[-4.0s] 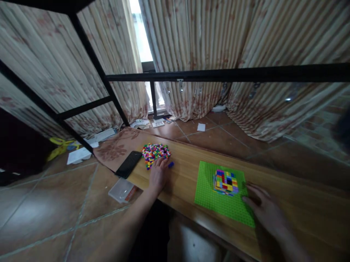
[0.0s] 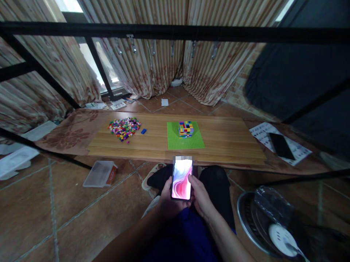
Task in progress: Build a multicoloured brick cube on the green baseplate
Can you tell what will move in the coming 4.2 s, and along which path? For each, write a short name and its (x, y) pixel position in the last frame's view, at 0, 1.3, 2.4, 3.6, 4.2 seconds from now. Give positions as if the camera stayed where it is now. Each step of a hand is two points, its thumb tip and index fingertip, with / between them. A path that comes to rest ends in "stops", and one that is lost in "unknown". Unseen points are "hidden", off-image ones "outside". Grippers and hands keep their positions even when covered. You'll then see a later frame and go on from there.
right hand: (186, 175)/(181, 175) (199, 180)/(188, 182) stops

